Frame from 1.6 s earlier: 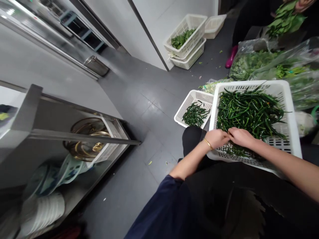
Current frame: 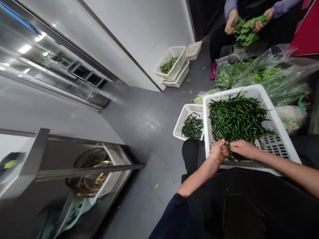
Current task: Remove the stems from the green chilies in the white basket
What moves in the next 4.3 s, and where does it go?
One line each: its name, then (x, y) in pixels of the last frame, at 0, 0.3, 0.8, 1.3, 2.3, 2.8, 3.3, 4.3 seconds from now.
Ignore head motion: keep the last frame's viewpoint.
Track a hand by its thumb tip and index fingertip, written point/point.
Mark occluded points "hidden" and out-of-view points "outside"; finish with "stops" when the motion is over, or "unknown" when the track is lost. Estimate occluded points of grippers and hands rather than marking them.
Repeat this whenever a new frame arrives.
bunch of green chilies: (226, 146) (219, 147) (225, 152) (233, 153) (224, 151) (231, 154) (221, 150) (230, 150)
left hand: (225, 137)/(225, 144) (221, 141)/(222, 145) (230, 142)/(229, 147) (237, 157)/(234, 157) (229, 143)/(228, 149) (242, 158)/(236, 161) (224, 146)/(223, 146) (240, 153)/(237, 152)
right hand: (230, 146)/(235, 152) (228, 142)/(227, 140) (236, 154)/(230, 153) (234, 150)/(243, 158) (233, 149)/(227, 148) (232, 148)/(236, 153) (221, 142)/(225, 142) (238, 143)/(238, 144)

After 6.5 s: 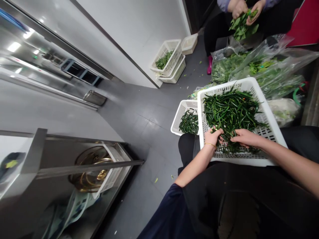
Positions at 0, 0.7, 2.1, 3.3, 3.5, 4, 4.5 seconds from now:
bunch of green chilies: (217, 133) (220, 136) (219, 148) (213, 135) (222, 138) stops
left hand: (224, 130)/(222, 131) (230, 138)/(229, 135) (228, 144)/(229, 144) (226, 137)/(219, 132) (229, 138)/(223, 133) (234, 145)/(224, 139) (232, 145)/(224, 140)
right hand: (229, 139)/(234, 139) (234, 129)/(239, 135) (243, 145)/(245, 149) (228, 146)/(239, 151) (229, 137)/(234, 144) (228, 140)/(228, 140) (227, 139)/(231, 140)

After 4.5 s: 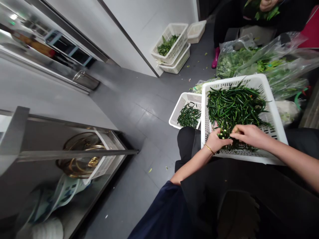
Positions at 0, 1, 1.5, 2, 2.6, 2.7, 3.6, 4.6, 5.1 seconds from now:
bunch of green chilies: (224, 134) (229, 146) (233, 149) (177, 107) hidden hidden hidden hidden hidden
bunch of green chilies: hidden hidden hidden hidden (234, 136) (234, 138) (236, 138) (229, 135) (234, 143)
left hand: (235, 142)/(227, 136) (235, 158)/(237, 151) (241, 162)/(241, 156) (183, 104)/(174, 99) (232, 138)/(232, 137) (232, 139)/(232, 140) (239, 143)/(235, 145) (236, 129)/(232, 133) (242, 152)/(237, 149)
right hand: (230, 135)/(233, 136) (241, 139)/(236, 146) (236, 137)/(236, 145) (226, 132)/(231, 133) (234, 140)/(240, 144) (236, 140)/(241, 144) (238, 139)/(243, 138) (235, 134)/(239, 141) (238, 136)/(244, 146)

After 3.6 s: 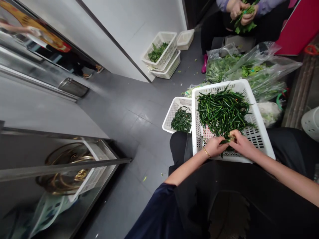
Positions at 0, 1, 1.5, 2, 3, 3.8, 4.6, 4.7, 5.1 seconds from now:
bunch of green chilies: (226, 141) (220, 138) (224, 146) (217, 140) (214, 133) (218, 141) (210, 131) (211, 130) (213, 136)
left hand: (229, 146)/(225, 147) (225, 132)/(222, 136) (230, 155)/(227, 152) (225, 138)/(219, 138) (220, 129)/(221, 129) (228, 137)/(225, 139) (220, 130)/(216, 132) (220, 129)/(218, 129) (216, 128)/(215, 129)
right hand: (227, 142)/(232, 140) (225, 137)/(229, 143) (227, 139)/(233, 148) (236, 122)/(240, 124) (237, 113)/(243, 112) (227, 133)/(232, 135) (226, 119)/(227, 120) (226, 124)/(228, 124) (221, 135)/(219, 135)

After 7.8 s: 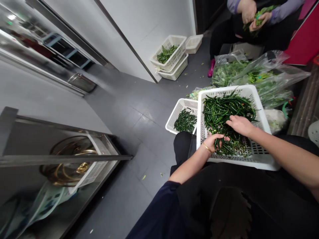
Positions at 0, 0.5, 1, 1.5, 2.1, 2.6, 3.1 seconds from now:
bunch of green chilies: (217, 141) (207, 131) (218, 136) hidden hidden hidden hidden
green chili: hidden hidden hidden hidden (208, 135) (220, 130) (214, 132)
right hand: (232, 124)/(230, 124) (228, 120)/(227, 120) (226, 125)/(227, 126) (215, 137)/(217, 138) (218, 139)/(219, 137) (223, 127)/(224, 129) (218, 136)/(217, 135)

